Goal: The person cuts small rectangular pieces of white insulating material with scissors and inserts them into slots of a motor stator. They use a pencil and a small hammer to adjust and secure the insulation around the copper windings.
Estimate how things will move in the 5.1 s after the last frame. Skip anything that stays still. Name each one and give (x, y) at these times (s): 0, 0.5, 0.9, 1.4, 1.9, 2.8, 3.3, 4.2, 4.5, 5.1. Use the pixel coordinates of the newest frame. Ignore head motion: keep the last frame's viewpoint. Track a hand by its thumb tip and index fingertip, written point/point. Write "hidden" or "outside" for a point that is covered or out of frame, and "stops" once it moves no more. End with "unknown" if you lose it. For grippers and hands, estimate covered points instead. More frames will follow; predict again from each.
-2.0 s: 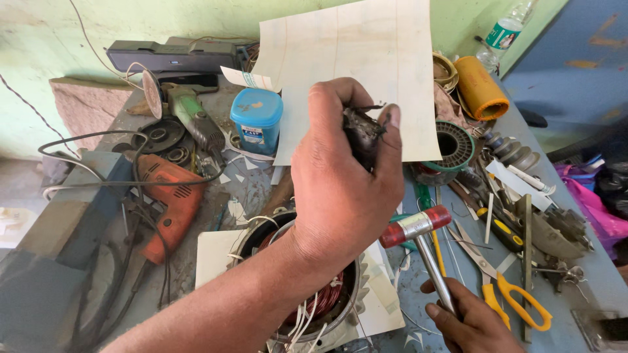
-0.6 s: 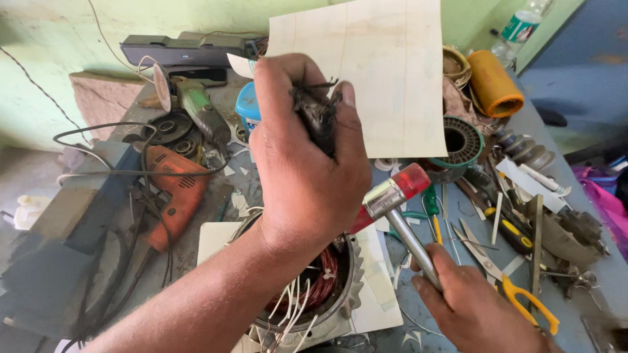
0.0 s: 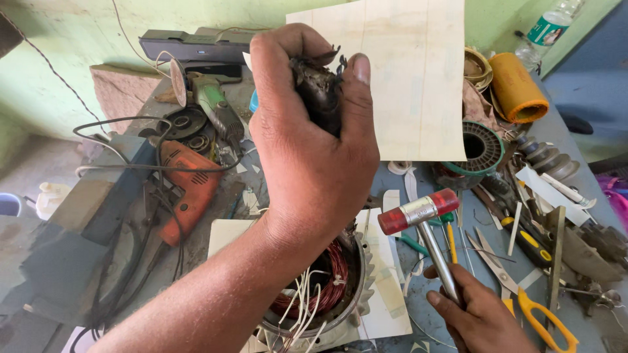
red-faced mallet: (437, 257) (557, 202) (463, 245) (426, 264) (415, 215) stops
black tape-wrapped bar: (320, 93) (356, 91) (228, 169) (227, 289) stops
white insulation strip: hidden (392, 210) (392, 210) (392, 210) (392, 210) (392, 210) (392, 210) (392, 212) (424, 200) (403, 231)
motor stator with copper windings: (306, 279) (306, 279) (306, 279) (306, 279) (311, 263) (300, 278) stops
left hand: (358, 62)/(319, 61) (381, 63)/(348, 40) outside (250, 170)/(234, 151) (331, 242)/(333, 213) (331, 239)/(343, 219) (335, 241)/(338, 226) (319, 224)/(317, 187) (326, 202)/(325, 180) (348, 209)/(349, 192)
right hand: (426, 293)/(430, 277) (497, 208)/(506, 198) (443, 249)/(444, 246) (429, 261)/(438, 241) (325, 300)/(357, 245) (329, 295)/(351, 270) (324, 285)/(351, 271) (392, 227)/(405, 215) (424, 218)/(425, 208) (393, 234)/(399, 223)

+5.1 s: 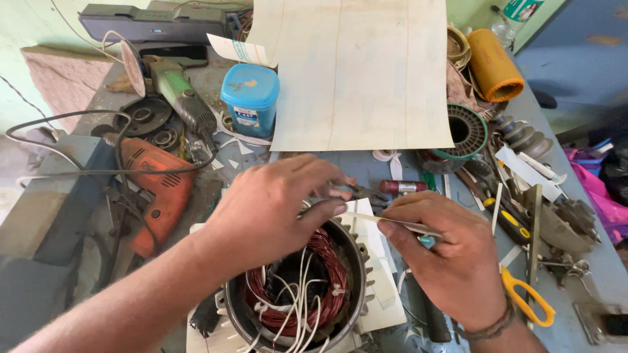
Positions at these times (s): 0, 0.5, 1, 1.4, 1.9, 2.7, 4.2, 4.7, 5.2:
white insulation strip: (392, 223) (359, 242) (336, 228) (340, 242) (345, 248) (321, 239) hidden hidden hidden
left hand: (337, 207)/(336, 188) (309, 232)/(315, 204) (310, 235)/(317, 212) (314, 235)/(319, 212) (306, 248)/(318, 208) (299, 227)/(303, 201) (298, 247)/(291, 238) (287, 242)/(290, 230) (280, 251)/(281, 238)
right hand: (384, 229)/(390, 218) (369, 255)/(361, 223) (358, 251)/(343, 226) (366, 247)/(354, 235) (367, 256)/(353, 235) (340, 237)/(326, 229) (343, 229)/(328, 227) (329, 229)/(323, 224) (320, 226)/(312, 223)

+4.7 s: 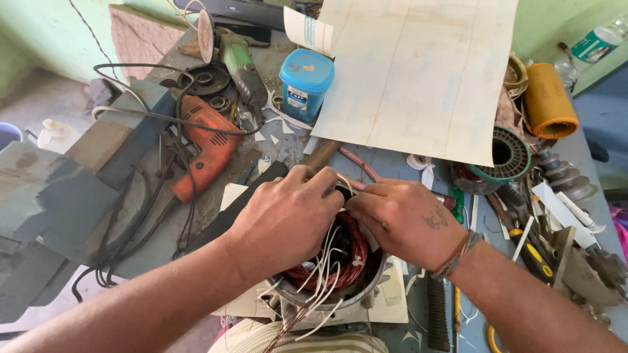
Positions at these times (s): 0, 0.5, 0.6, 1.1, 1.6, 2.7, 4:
white insulation strip: hidden hidden (331, 210) hidden hidden (381, 219) hidden
left hand: (319, 221)/(323, 211) (310, 227)/(313, 217) (323, 215)/(313, 204) (320, 233)/(313, 228) (329, 229)/(321, 215) (369, 217)/(373, 210) (329, 221)/(330, 217)
right hand: (360, 219)/(356, 212) (351, 215)/(344, 210) (352, 218)/(345, 212) (359, 219)/(359, 209) (357, 218)/(361, 216) (386, 230)/(384, 226) (358, 220)/(357, 218)

